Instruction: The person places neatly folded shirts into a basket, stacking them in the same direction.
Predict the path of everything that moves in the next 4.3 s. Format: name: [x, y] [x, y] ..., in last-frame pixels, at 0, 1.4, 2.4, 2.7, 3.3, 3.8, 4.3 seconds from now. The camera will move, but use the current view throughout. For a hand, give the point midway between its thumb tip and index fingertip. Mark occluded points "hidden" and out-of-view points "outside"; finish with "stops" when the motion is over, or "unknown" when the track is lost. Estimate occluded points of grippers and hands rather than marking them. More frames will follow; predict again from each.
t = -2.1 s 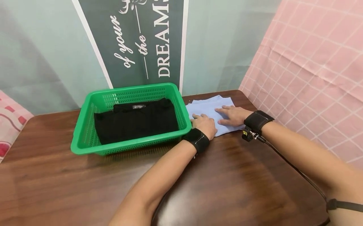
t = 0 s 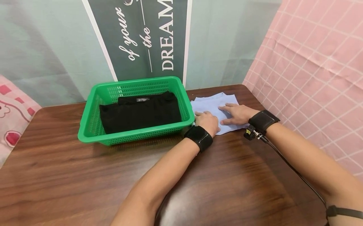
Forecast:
folded light blue shirt: [217, 114] [218, 127] [218, 138] [217, 141] [223, 143] [227, 146] [227, 147]
left hand: [220, 123] [223, 137] [221, 149] [220, 153] [215, 155] [222, 159] [223, 162]
right hand: [225, 115] [227, 128] [227, 139] [226, 143] [235, 145] [240, 149] [241, 152]

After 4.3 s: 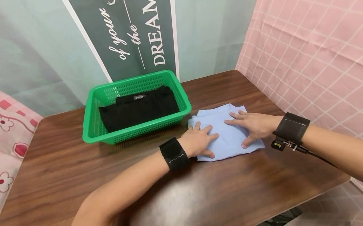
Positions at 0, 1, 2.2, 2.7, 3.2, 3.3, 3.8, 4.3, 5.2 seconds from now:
folded light blue shirt: [225, 132] [212, 144] [196, 151] [190, 156] [185, 157] [184, 158] [178, 160] [172, 162] [167, 164]
left hand: [221, 147] [209, 160] [191, 168] [184, 173] [179, 175] [178, 175] [171, 178] unknown
right hand: [238, 136] [226, 147] [208, 154] [202, 157] [198, 159] [197, 159] [192, 161] [187, 163] [182, 165]

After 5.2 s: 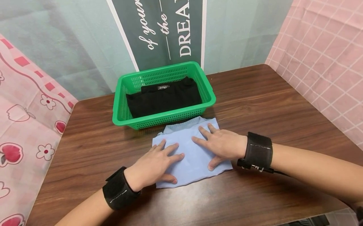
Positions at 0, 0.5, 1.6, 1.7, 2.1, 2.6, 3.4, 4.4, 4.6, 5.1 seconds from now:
folded light blue shirt: [190, 152] [186, 154] [185, 154] [185, 154] [182, 155] [183, 154] [183, 175] [183, 178] [181, 167] [178, 138]
left hand: [183, 171] [178, 173] [177, 173] [178, 173] [168, 159] [163, 140] [161, 163] [164, 165] [163, 158] [157, 133]
right hand: [205, 155] [200, 156] [200, 158] [199, 158] [202, 142] [204, 128] [206, 152] [202, 154] [200, 146] [199, 118]

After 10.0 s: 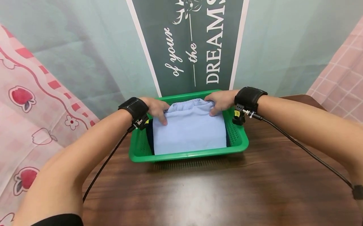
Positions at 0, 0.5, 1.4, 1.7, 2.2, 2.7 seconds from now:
left hand: [172, 120] [173, 120] [181, 138] [181, 140] [181, 112] [173, 113]
right hand: [211, 107] [210, 108] [205, 130] [205, 131] [202, 116] [197, 115]

